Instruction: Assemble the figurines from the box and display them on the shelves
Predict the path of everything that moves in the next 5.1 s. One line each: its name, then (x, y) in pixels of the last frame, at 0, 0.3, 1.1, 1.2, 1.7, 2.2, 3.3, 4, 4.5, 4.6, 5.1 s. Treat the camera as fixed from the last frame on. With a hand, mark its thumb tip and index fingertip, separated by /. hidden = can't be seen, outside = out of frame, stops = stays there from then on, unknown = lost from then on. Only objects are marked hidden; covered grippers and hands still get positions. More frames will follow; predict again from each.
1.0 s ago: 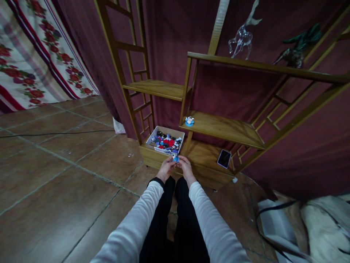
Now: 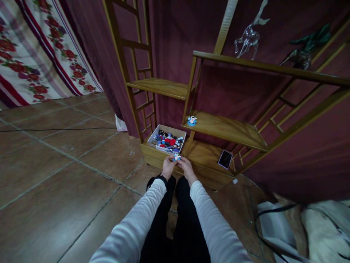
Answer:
small blue and white figurine: (176, 157) (178, 158) (182, 158) (181, 159) (179, 158) (179, 157) (180, 158) (183, 158) stops
left hand: (179, 161)/(174, 158) (179, 161)/(177, 158) (178, 162)/(178, 159) (179, 162)/(179, 159) (179, 162)/(179, 158) (179, 161)/(176, 158) (179, 166)/(180, 160) (180, 166)/(185, 159) (181, 167)/(186, 160) (181, 167)/(186, 160) (181, 165)/(182, 157)
right hand: (178, 160)/(178, 158) (179, 159)/(178, 158) (179, 160)/(181, 158) (179, 160)/(181, 159) (181, 159)/(180, 157) (180, 159)/(181, 158) (181, 159)/(181, 158) (184, 156)/(184, 157) stops

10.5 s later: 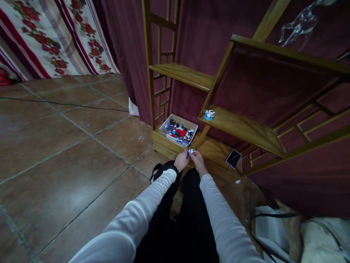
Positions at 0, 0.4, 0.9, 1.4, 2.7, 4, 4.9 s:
left hand: (188, 158)/(189, 153) (187, 156)/(190, 149) (188, 156)/(191, 149) (190, 156)/(191, 150) (191, 150)/(189, 150) stops
right hand: (189, 153)/(190, 152) (191, 153)/(192, 152) (192, 153)/(194, 151) (192, 153)/(193, 150) (194, 150)/(194, 151) stops

